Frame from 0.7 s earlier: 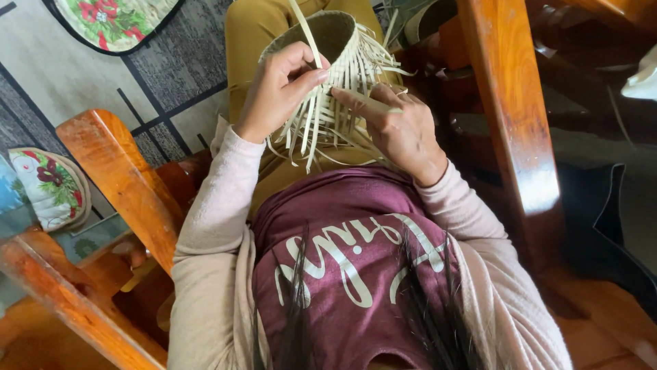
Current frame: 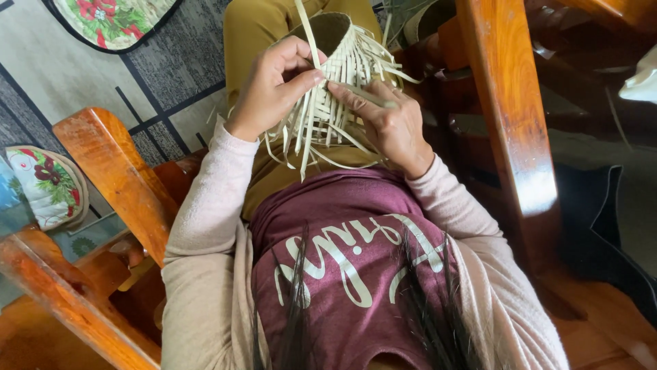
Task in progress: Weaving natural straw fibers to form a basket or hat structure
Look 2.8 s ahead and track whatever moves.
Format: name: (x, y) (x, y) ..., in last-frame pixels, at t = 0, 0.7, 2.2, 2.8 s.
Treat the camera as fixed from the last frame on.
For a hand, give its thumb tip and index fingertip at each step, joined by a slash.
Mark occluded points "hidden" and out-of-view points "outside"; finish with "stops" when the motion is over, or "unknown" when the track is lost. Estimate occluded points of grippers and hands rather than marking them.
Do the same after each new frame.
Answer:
woven straw basket with loose fiber ends: (328, 72) (322, 68) (298, 67) (295, 68)
left hand: (326, 76)/(325, 63) (306, 56)/(311, 54) (315, 109)/(319, 105) (284, 101)/(280, 111)
right hand: (343, 111)/(337, 84) (335, 96)/(339, 55) (328, 106)/(324, 104) (319, 113)/(318, 105)

